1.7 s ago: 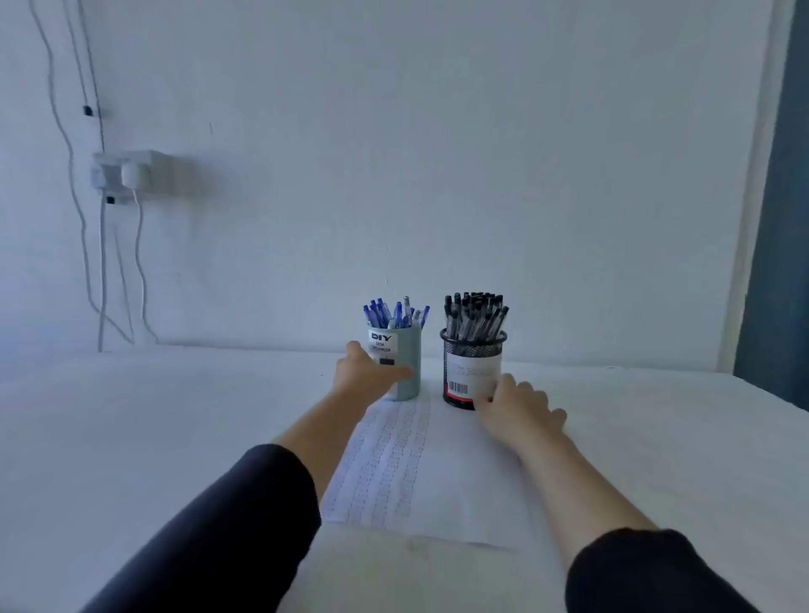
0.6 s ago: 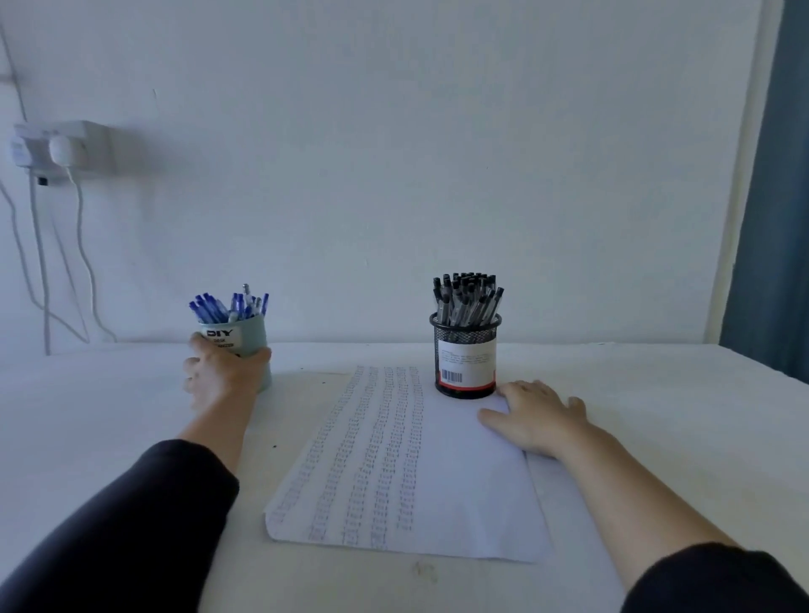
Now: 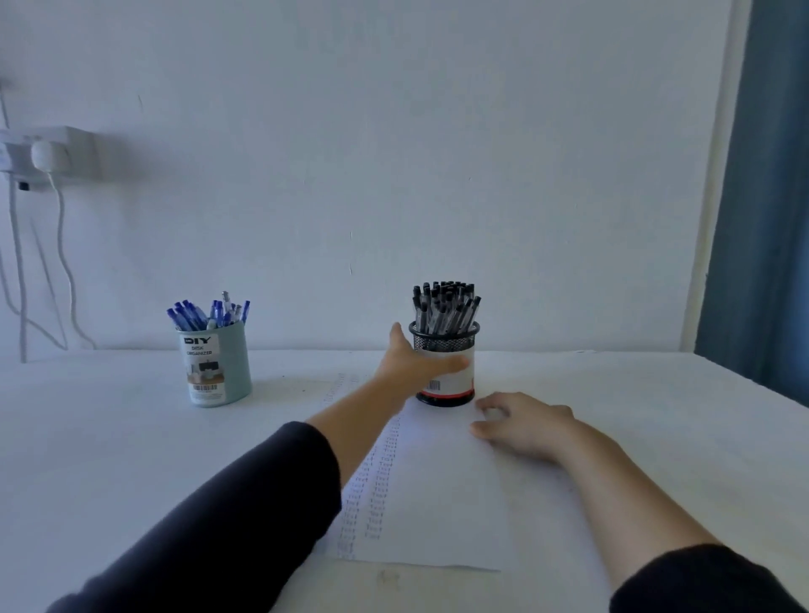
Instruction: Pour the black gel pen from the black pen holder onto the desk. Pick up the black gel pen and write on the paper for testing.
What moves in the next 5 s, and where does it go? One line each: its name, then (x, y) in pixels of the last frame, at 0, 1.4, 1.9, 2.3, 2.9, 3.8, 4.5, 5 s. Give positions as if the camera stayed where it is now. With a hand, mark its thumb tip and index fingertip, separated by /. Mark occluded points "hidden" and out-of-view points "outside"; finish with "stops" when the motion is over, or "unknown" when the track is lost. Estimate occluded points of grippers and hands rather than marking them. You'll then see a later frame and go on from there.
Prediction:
black mesh pen holder: (445, 365) (179, 404) (115, 376) (61, 381) (85, 398) stops
bunch of black gel pens: (445, 310) (226, 403) (212, 412) (185, 438) (203, 447) (183, 442) (194, 472) (194, 472)
black gel pen: hidden hidden hidden hidden hidden hidden (266, 448) (312, 377)
left hand: (468, 361)/(411, 328) (201, 462)/(200, 365) (83, 419)/(146, 358) (107, 386)/(20, 355) (110, 357)/outside (304, 401)/(282, 379) (290, 442)/(298, 439) (336, 374)/(346, 360)
right hand: (469, 419)/(473, 400) (201, 455)/(229, 341) (245, 444)/(263, 394) (150, 492)/(210, 390) (197, 383)/(251, 339) (407, 451)/(432, 425) (445, 412)/(428, 396) (475, 419)/(464, 411)

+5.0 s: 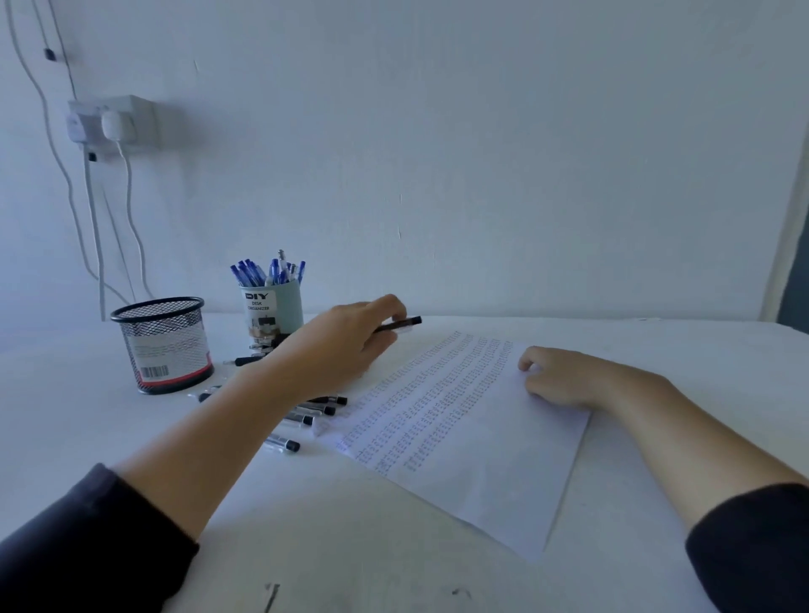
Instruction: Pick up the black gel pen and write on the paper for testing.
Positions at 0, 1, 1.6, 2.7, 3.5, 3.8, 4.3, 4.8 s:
white paper sheet with writing: (468, 423) (484, 435) (540, 414) stops
black gel pen: (373, 330) (368, 351) (369, 348) (385, 364) (387, 364) stops
left hand: (397, 327)/(406, 314) (391, 338)/(415, 313) (417, 356)/(412, 361) (417, 396)/(419, 409) (419, 394)/(420, 407) (416, 395)/(419, 408) (421, 396)/(420, 411) (433, 396)/(423, 412)
right hand: (533, 379)/(519, 373) (530, 388)/(531, 380) (460, 426)/(458, 384) (443, 445)/(420, 396) stops

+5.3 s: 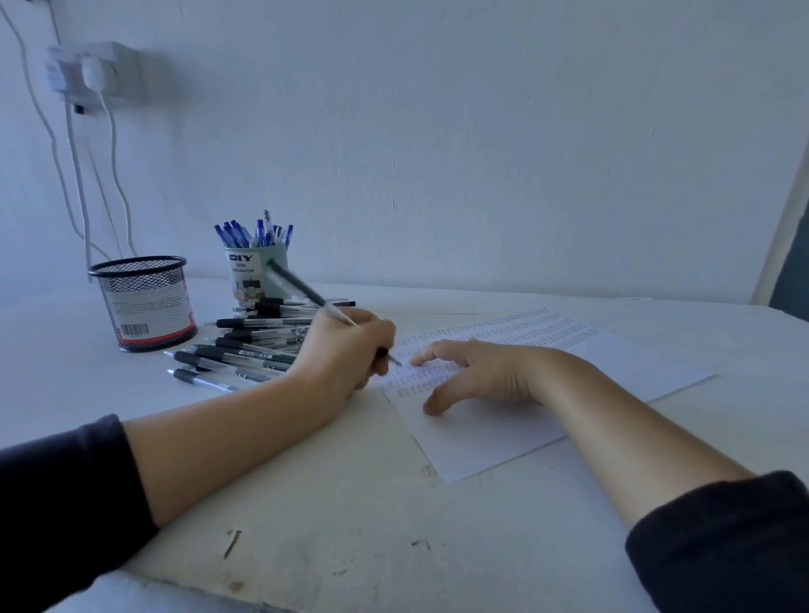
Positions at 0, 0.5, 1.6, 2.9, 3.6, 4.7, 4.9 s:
white paper sheet with writing: (522, 382) (522, 382) (522, 382) (467, 391) (516, 383) stops
black gel pen: (334, 312) (341, 300) (540, 311) (596, 348) stops
black gel pen: hidden hidden hidden (307, 308) (338, 318) (350, 317) (356, 322)
left hand: (385, 337)/(384, 349) (345, 267)/(358, 278) (418, 366)/(423, 346) (311, 320)/(312, 312) (379, 327)/(336, 332) (386, 356)/(387, 359) (386, 360)/(384, 369)
right hand: (416, 407)/(399, 360) (426, 329)/(424, 336) (573, 322)/(564, 309) (405, 409)/(399, 356) (402, 407)/(400, 354) (412, 404)/(388, 361) (413, 403)/(389, 360)

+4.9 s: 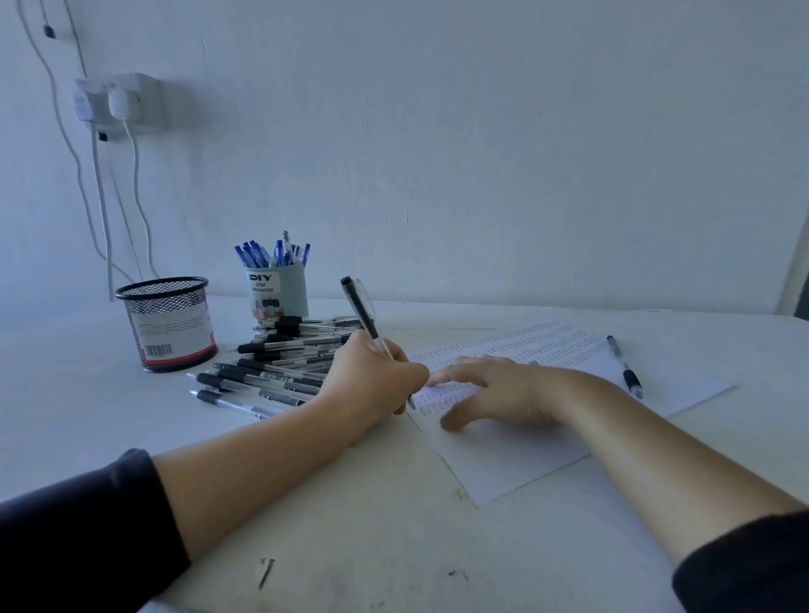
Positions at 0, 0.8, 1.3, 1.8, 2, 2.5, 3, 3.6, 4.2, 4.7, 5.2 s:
black gel pen: (624, 365) (624, 365) (624, 365) (624, 365) (624, 365) (624, 365) (624, 365) (624, 365) (624, 365) (624, 365) (552, 353)
black gel pen: (378, 341) (381, 344) (385, 347) (386, 347) (386, 347) (388, 347) (385, 344) (331, 316) (343, 321) (413, 355) (555, 340)
left hand: (409, 379)/(408, 389) (411, 378)/(411, 390) (418, 379)/(413, 392) (422, 378)/(414, 391) (422, 380)/(414, 392) (422, 383)/(415, 397) (415, 378)/(412, 392) (335, 290)/(340, 295) (364, 305)/(361, 309) (421, 335)/(422, 351) (320, 334)/(341, 322)
right hand: (436, 423)/(411, 378) (435, 424)/(410, 378) (435, 424)/(412, 378) (433, 425)/(408, 379) (435, 423)/(412, 377) (433, 424)/(410, 376) (433, 422)/(410, 376) (432, 361)/(423, 350) (560, 356)/(560, 360) (393, 371)/(407, 350) (574, 367)/(577, 362)

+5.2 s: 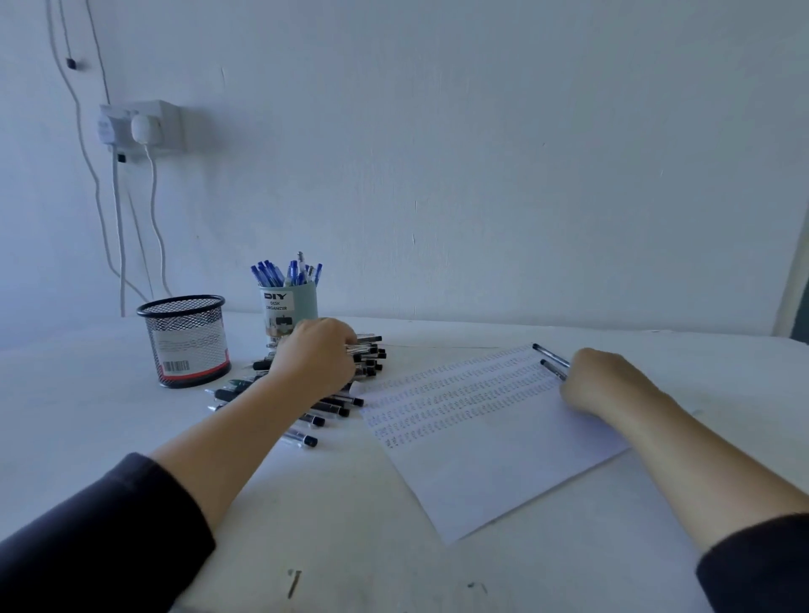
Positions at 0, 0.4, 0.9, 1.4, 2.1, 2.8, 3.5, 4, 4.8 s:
white paper sheet with writing: (499, 427) (499, 427) (499, 427) (474, 456) (447, 468) (464, 471) stops
black gel pen: (562, 361) (654, 354) (808, 414) (808, 414) hidden hidden hidden hidden hidden
black gel pen: hidden (333, 343) (349, 338) (396, 321) (489, 286) (537, 351) (558, 358) (551, 347) (562, 358)
left hand: (333, 351)/(352, 340) (325, 345)/(344, 335) (347, 325)/(362, 316) (450, 308)/(427, 340) (539, 249)/(520, 282) (586, 381)/(592, 383) (595, 396)/(601, 408) (594, 350)/(589, 384) (598, 394)/(605, 411)
right hand: (579, 386)/(581, 381) (682, 380)/(676, 367) (622, 394)/(604, 357) (562, 432)/(562, 423) (593, 454)/(563, 404) (617, 438)/(577, 392) (613, 436)/(578, 393) stops

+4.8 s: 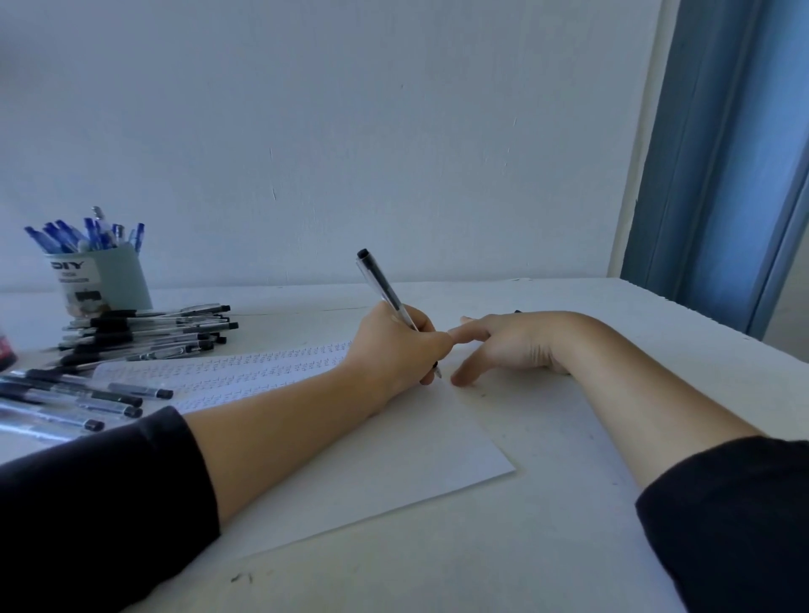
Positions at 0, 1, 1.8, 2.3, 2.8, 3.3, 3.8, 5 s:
bunch of black gel pens: (120, 354) (120, 354) (120, 354) (120, 354) (120, 354) (120, 354) (120, 354) (75, 359)
black gel pen: (399, 311) (401, 311) (407, 313) (406, 313) (346, 279) (356, 295) (389, 294) (552, 341)
left hand: (436, 343)/(439, 359) (436, 345)/(439, 359) (437, 348)/(440, 363) (440, 348)/(442, 365) (392, 288)/(398, 299) (349, 281)/(374, 283) (381, 283)/(402, 299) (89, 410)/(158, 352)
right hand: (447, 381)/(420, 348) (448, 381)/(417, 349) (447, 382)/(414, 352) (448, 382)/(414, 353) (445, 379)/(414, 348) (457, 337)/(443, 330) (400, 316)/(411, 324) (363, 421)/(352, 361)

